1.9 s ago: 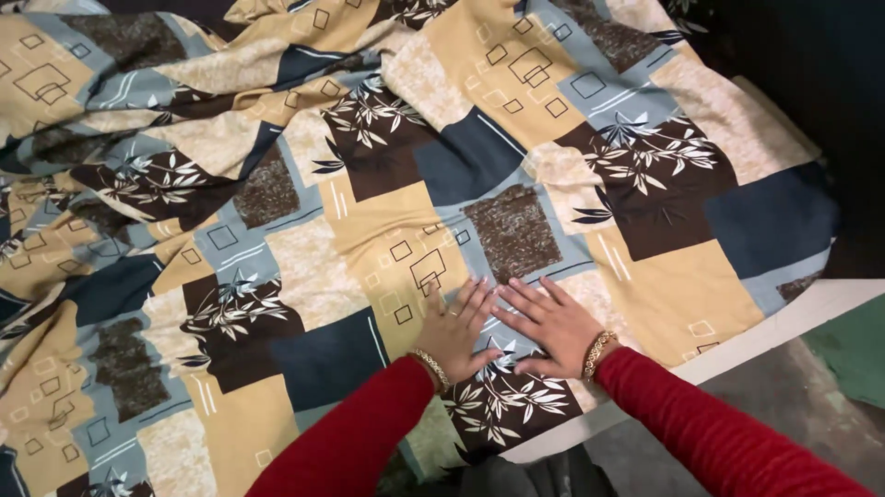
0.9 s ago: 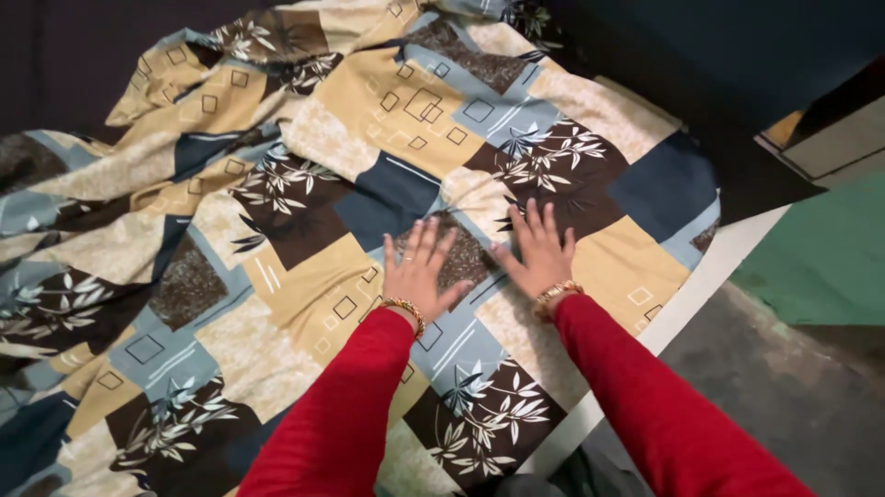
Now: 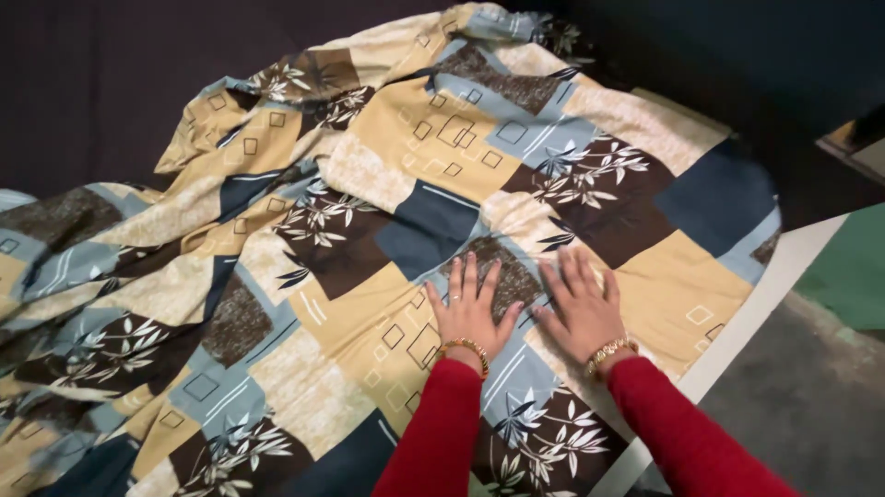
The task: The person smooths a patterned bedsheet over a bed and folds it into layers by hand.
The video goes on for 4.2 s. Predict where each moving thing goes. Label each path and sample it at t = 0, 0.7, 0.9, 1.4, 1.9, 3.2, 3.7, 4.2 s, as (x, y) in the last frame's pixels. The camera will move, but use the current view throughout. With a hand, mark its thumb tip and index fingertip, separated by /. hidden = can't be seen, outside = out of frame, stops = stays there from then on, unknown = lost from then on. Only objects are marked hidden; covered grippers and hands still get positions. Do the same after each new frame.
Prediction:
patterned patchwork bedsheet: (339, 283) (355, 264) (358, 259) (354, 264) (361, 271) (359, 268) (362, 250) (372, 243)
left hand: (516, 304)/(495, 259) (514, 300)/(495, 254) (517, 297)/(498, 252) (517, 298)/(498, 255) (558, 318)/(547, 280) (526, 260)/(502, 218) (535, 272)/(510, 227) (536, 277)/(512, 231)
right hand: (541, 306)/(553, 257) (570, 246)/(604, 185) (562, 304)/(614, 254) (540, 233)/(580, 185) (554, 267)/(571, 221) (580, 227)/(635, 193) (662, 220)/(737, 192) (641, 184)/(691, 152)

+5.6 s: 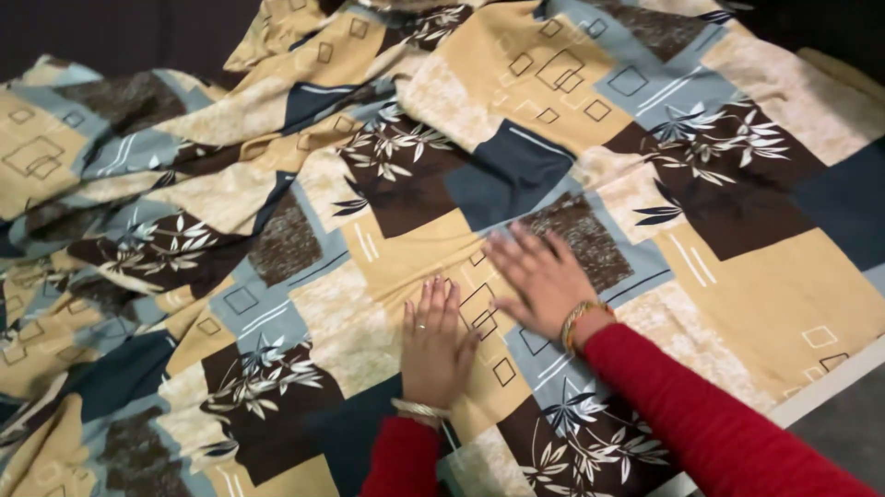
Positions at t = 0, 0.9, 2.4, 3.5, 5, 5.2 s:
patterned patchwork bedsheet: (394, 242) (320, 221) (325, 204) (308, 211) (303, 227) (310, 226)
left hand: (478, 328)/(451, 284) (403, 293)/(373, 253) (398, 267)/(389, 226) (360, 233)/(348, 219) (455, 330)/(454, 283) (412, 282)/(398, 235)
right hand: (491, 301)/(487, 241) (465, 305)/(440, 243) (457, 282)/(417, 227) (439, 210)/(447, 196) (480, 317)/(428, 287) (451, 238)/(405, 191)

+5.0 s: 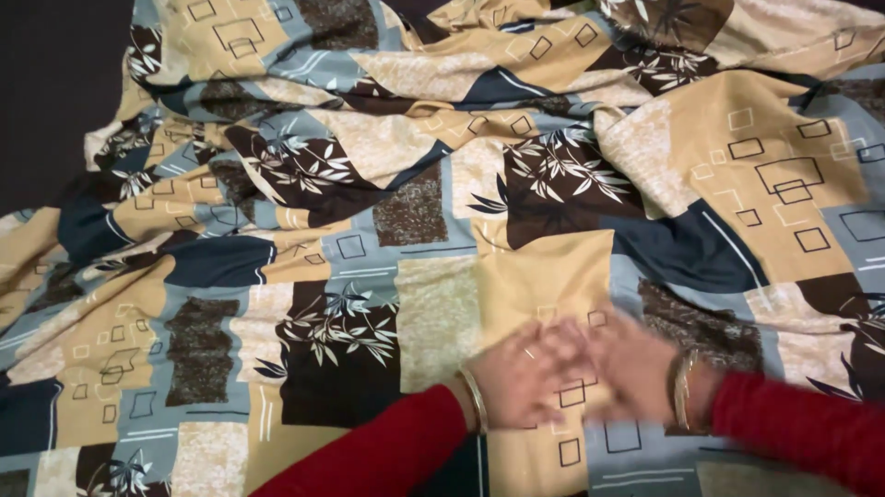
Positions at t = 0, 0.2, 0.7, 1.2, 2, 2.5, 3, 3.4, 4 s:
patterned patchwork bedsheet: (456, 235) (463, 237) (499, 221) (536, 221) (518, 218) (536, 215) (566, 203) stops
left hand: (563, 422)/(585, 373) (538, 343)/(543, 286) (537, 292)/(520, 238) (637, 320)/(643, 267) (604, 159)/(598, 159) (704, 169)/(704, 126) (771, 174)/(737, 119) (776, 286)/(747, 207) (757, 255)/(738, 200)
right hand: (591, 418)/(549, 354) (600, 320)/(575, 248) (659, 368)/(636, 288) (699, 344)/(690, 292) outside outside outside (816, 302)/(826, 216) (874, 333)/outside

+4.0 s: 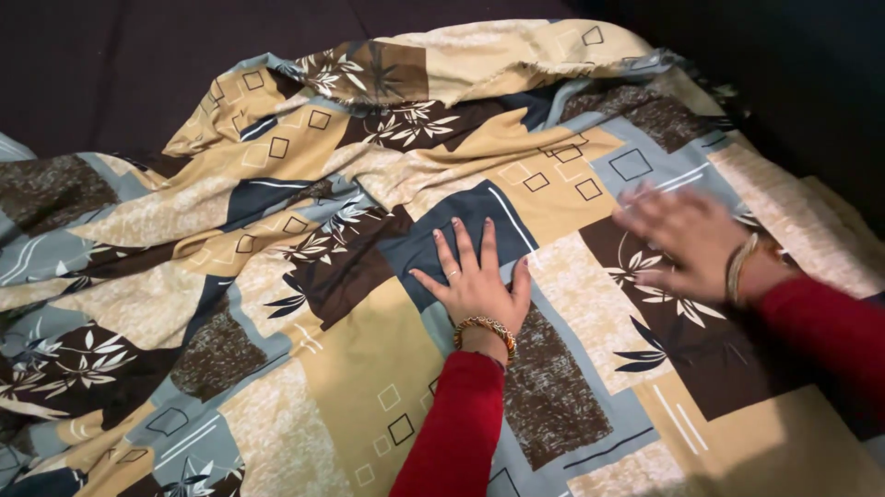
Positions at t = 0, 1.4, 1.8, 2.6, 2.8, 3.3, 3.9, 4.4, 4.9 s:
patterned patchwork bedsheet: (353, 293) (233, 402) (191, 424) (144, 428) (124, 425) (167, 395) (161, 399) (133, 416) (106, 453)
left hand: (522, 260)/(487, 221) (260, 474)/(215, 437) (271, 475)/(214, 442) (231, 452)/(211, 409) (119, 475)/(143, 434) (226, 491)/(155, 482) (223, 426)/(170, 426) (225, 427)/(167, 420) outside/(161, 463)
right hand: (636, 277)/(613, 208) (335, 412)/(303, 358) (317, 446)/(288, 372) (226, 491)/(246, 447) outside outside/(157, 493) (202, 430)/(172, 386) (226, 425)/(191, 385) (202, 460)/(160, 415)

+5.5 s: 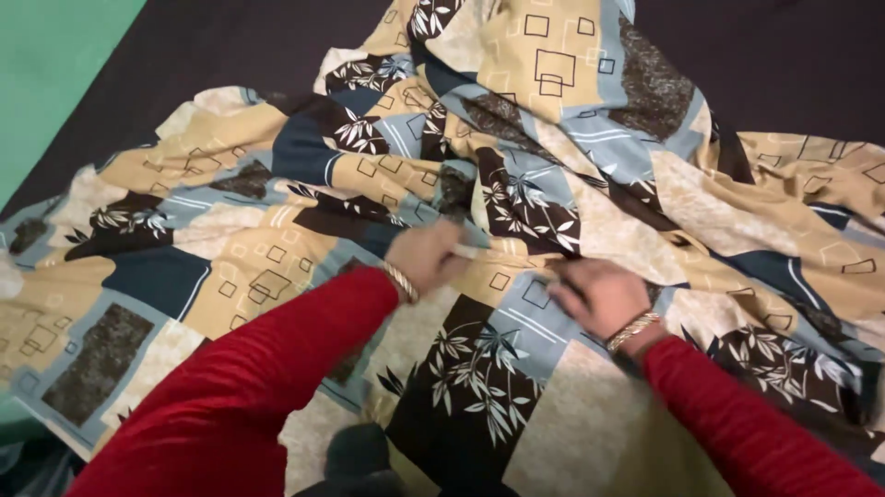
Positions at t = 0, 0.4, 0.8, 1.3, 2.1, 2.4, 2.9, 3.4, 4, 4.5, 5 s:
patterned patchwork bedsheet: (512, 255) (488, 250) (490, 238) (487, 230) (471, 236) (473, 241) (457, 235) (423, 194) (362, 150) (355, 144) (347, 138)
left hand: (466, 260)/(460, 239) (416, 203)/(415, 173) (432, 184)/(426, 178) (457, 186)/(431, 131) (464, 334)/(478, 286) (441, 284)/(454, 240) (398, 293)/(406, 249) (370, 212)/(372, 172) (337, 134)/(335, 134) (337, 147)/(339, 148) (347, 159)/(340, 131)
right hand: (554, 289)/(556, 268) (537, 275)/(562, 226) (573, 230)/(582, 221) (530, 258)/(555, 204) (454, 374)/(456, 305) (503, 289)/(521, 233) (429, 347)/(409, 291) (380, 271)/(365, 220) (360, 189)/(376, 137) (361, 180)/(370, 136) (375, 157)/(355, 128)

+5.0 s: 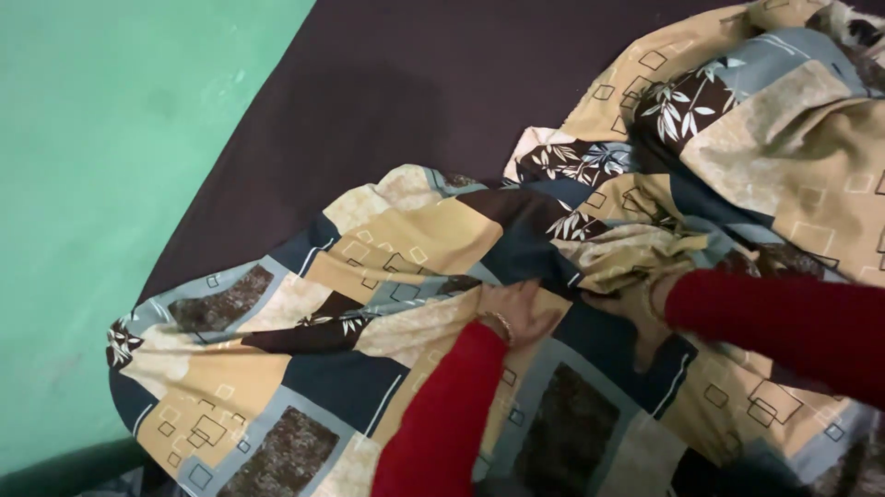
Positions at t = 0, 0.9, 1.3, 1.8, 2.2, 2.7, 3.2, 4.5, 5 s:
patterned patchwork bedsheet: (567, 297) (593, 336) (571, 329) (572, 346) (564, 357) (567, 345) (552, 323) (575, 319) (586, 325)
left hand: (555, 311)/(538, 267) (506, 323)/(507, 299) (511, 331)/(506, 304) (506, 337)/(500, 323) (524, 379)/(506, 334) (503, 367)/(490, 333) (429, 309)/(428, 305) (503, 338)/(475, 301) (527, 325)/(488, 286)
right hand: (645, 366)/(583, 291) (578, 245)/(573, 235) (547, 228)/(542, 195) (553, 151)/(563, 134) (556, 365)/(526, 346) (559, 237)/(556, 202) (560, 207)/(560, 201) (578, 271)/(565, 223) (589, 360)/(541, 326)

